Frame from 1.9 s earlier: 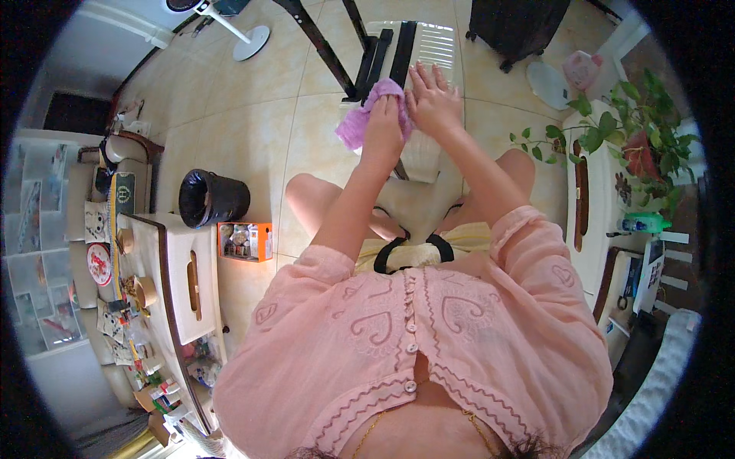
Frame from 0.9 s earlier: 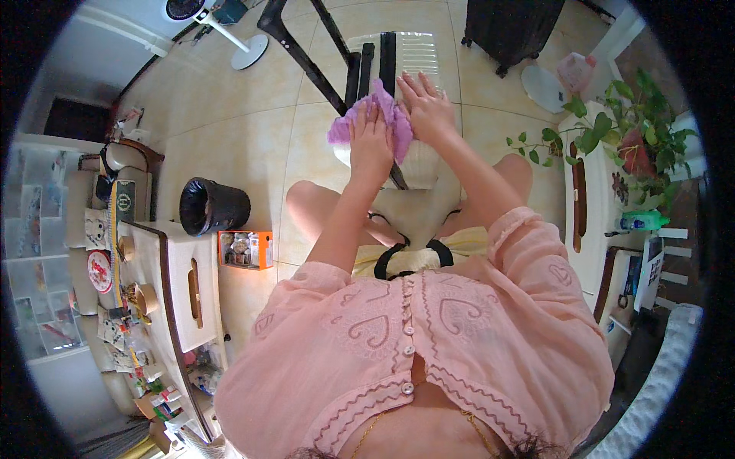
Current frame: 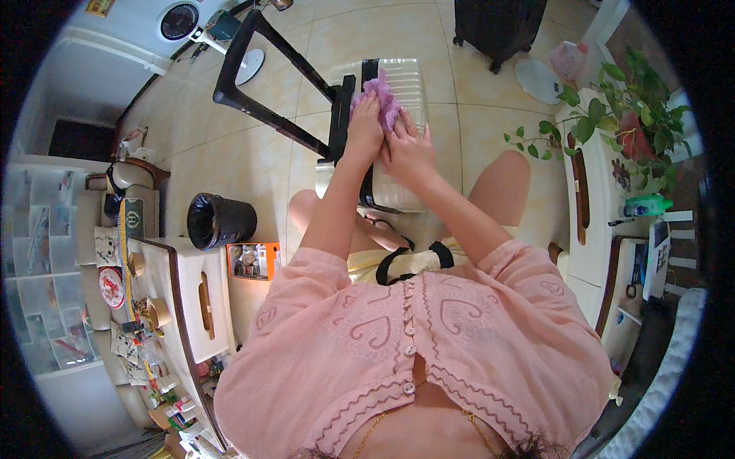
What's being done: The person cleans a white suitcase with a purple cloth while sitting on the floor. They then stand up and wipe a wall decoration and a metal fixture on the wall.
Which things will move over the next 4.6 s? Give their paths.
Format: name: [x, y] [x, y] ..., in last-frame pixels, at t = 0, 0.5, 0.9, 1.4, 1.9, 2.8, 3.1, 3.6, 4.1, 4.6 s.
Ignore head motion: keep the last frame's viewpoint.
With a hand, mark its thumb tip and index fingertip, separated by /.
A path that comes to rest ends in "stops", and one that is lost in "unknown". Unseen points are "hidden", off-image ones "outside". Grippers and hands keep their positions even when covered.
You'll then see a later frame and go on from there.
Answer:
purple cloth: [379, 100] [386, 81] [396, 91] [403, 110] [419, 33] [403, 91] [439, 113] [442, 83] [430, 69] [441, 96]
white suitcase with black handle: [374, 130] [368, 144] [366, 140] [360, 133] [367, 131] [367, 131] [376, 129] [384, 127] [378, 127] [387, 130]
left hand: [379, 113]/[379, 96] [386, 98]/[380, 71] [401, 141]/[379, 116] [394, 129]/[370, 105] [403, 137]/[387, 114] [410, 148]/[391, 118] [409, 151]/[398, 119] [414, 142]/[398, 113] [415, 145]/[395, 117] [418, 151]/[401, 121]
right hand: [384, 147]/[387, 127] [419, 122]/[417, 101] [380, 113]/[376, 94] [400, 110]/[398, 95] [404, 36]/[396, 16] [397, 82]/[415, 63] [438, 94]/[447, 75] [403, 94]/[405, 69] [408, 68]/[415, 49] [412, 110]/[415, 86]

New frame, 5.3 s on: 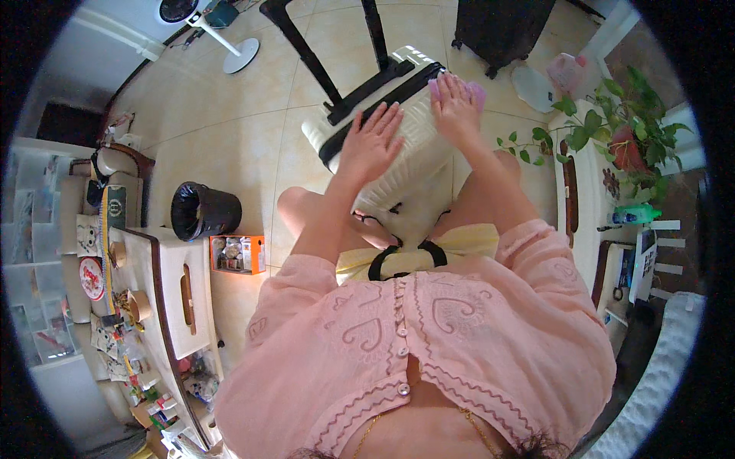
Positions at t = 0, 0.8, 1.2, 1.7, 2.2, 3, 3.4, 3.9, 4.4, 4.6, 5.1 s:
purple cloth: [459, 93] [435, 119] [448, 92] [445, 97] [438, 103] [434, 111] [431, 131] [429, 126] [423, 126] [435, 116] [388, 116]
right hand: [434, 97]/[441, 75] [400, 140]/[397, 111] [428, 96]/[433, 72] [426, 103]/[431, 80] [419, 115]/[418, 91] [419, 119]/[418, 98] [423, 142]/[420, 119] [415, 129]/[416, 112] [416, 132]/[412, 113] [433, 116]/[428, 98] [375, 119]/[373, 105]

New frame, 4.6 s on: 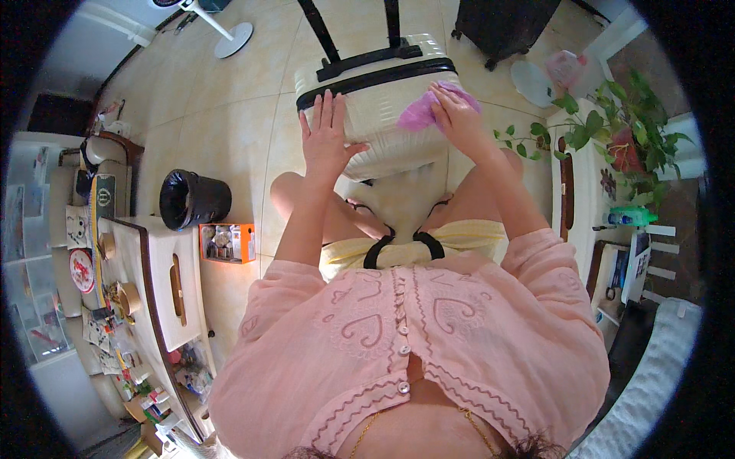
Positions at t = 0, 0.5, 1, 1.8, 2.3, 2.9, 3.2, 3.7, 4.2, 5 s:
purple cloth: [436, 107] [387, 104] [428, 107] [424, 99] [427, 99] [423, 103] [447, 83] [434, 72] [425, 95] [408, 94]
left hand: [363, 147]/[340, 95] [360, 139]/[345, 97] [383, 148]/[371, 96] [387, 144]/[368, 91] [391, 145]/[369, 92] [396, 137]/[378, 93] [402, 146]/[395, 103] [403, 145]/[393, 106] [391, 137]/[383, 100] [405, 113]/[383, 87]
right hand: [434, 107]/[430, 88] [374, 107]/[372, 93] [415, 110]/[415, 92] [405, 101]/[405, 83] [416, 102]/[413, 83] [411, 109]/[416, 87] [449, 87]/[464, 72] [436, 73]/[455, 63] [438, 94]/[420, 94] [402, 108]/[393, 104]

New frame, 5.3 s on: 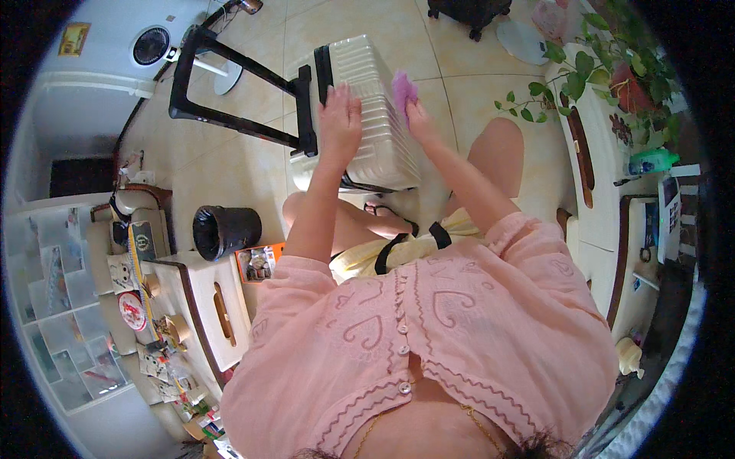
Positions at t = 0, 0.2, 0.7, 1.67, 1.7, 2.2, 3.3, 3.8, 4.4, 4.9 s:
purple cloth: [403, 94] [367, 100] [381, 103] [375, 122] [375, 123] [381, 138] [389, 135] [372, 142] [367, 131] [387, 108]
white suitcase with black handle: [350, 116] [348, 117] [340, 122] [345, 121] [345, 121] [348, 108] [344, 107] [338, 107] [334, 111] [343, 111]
left hand: [361, 103]/[351, 87] [373, 119]/[365, 98] [363, 112]/[347, 92] [373, 118]/[359, 93] [373, 119]/[360, 93] [359, 91]/[352, 77] [348, 88]/[346, 73] [311, 80]/[344, 71] [339, 113]/[332, 94] [351, 104]/[340, 88]
right hand: [406, 103]/[402, 102] [371, 110]/[375, 91] [382, 129]/[382, 122] [380, 130]/[375, 112] [380, 129]/[375, 110] [384, 140]/[376, 118] [385, 145]/[381, 125] [379, 160]/[358, 146] [369, 153]/[349, 138] [390, 128]/[371, 108]

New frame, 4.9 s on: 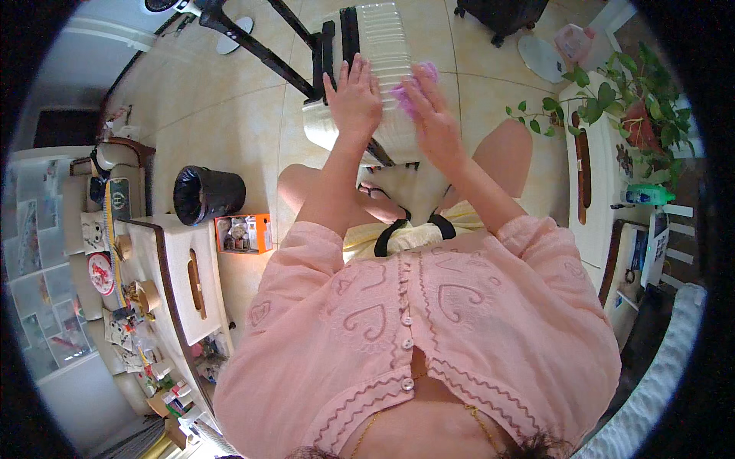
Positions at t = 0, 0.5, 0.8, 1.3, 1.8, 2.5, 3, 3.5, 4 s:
purple cloth: [415, 90] [436, 137] [412, 98] [434, 108] [439, 119] [447, 87] [407, 42] [418, 70] [406, 93]
white suitcase with black handle: [363, 85] [367, 79] [376, 77] [376, 79] [380, 80] [380, 86] [371, 93] [365, 103] [359, 92]
left hand: [373, 79]/[364, 61] [380, 71]/[377, 52] [390, 70]/[385, 50] [395, 72]/[387, 51] [395, 75]/[386, 54] [396, 93]/[385, 69] [429, 106]/[399, 78] [377, 112]/[373, 87] [357, 90]/[345, 69]
right hand: [413, 110]/[400, 86] [435, 141]/[438, 118] [410, 112]/[407, 97] [441, 113]/[447, 100] [445, 121]/[452, 111] [452, 91]/[450, 78] [408, 47]/[394, 42] [419, 82]/[406, 74] [410, 110]/[392, 96]

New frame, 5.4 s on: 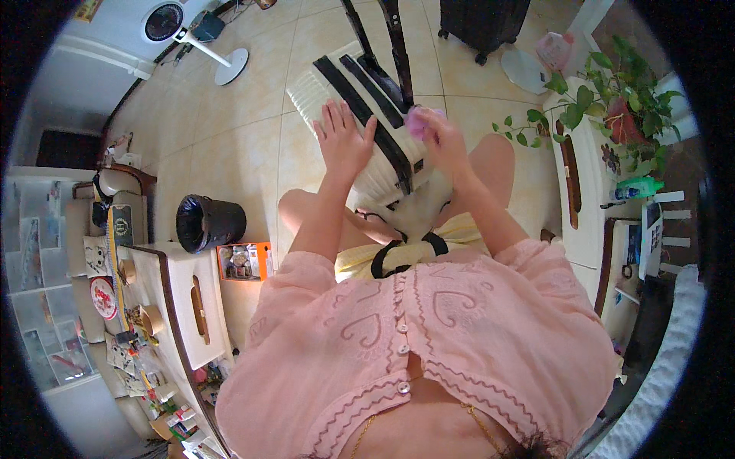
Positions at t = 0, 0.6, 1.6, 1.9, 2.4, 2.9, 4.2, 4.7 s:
purple cloth: [424, 122] [392, 97] [413, 91] [406, 66] [421, 103] [468, 70] [417, 132] [433, 103]
white suitcase with black handle: [363, 122] [374, 121] [384, 118] [385, 115] [396, 106] [398, 99] [357, 113] [356, 127]
left hand: [373, 121]/[341, 103] [392, 141]/[361, 119] [399, 120]/[372, 101] [415, 129]/[394, 108] [367, 107]/[354, 86] [420, 144]/[403, 112] [425, 136]/[391, 108] [434, 150]/[394, 115]
right hand: [423, 131]/[415, 118] [378, 111]/[369, 104] [413, 101]/[398, 98] [409, 76]/[389, 75] [416, 123]/[399, 108] [459, 75]/[465, 60] [425, 128]/[416, 121] [413, 105]/[398, 106]

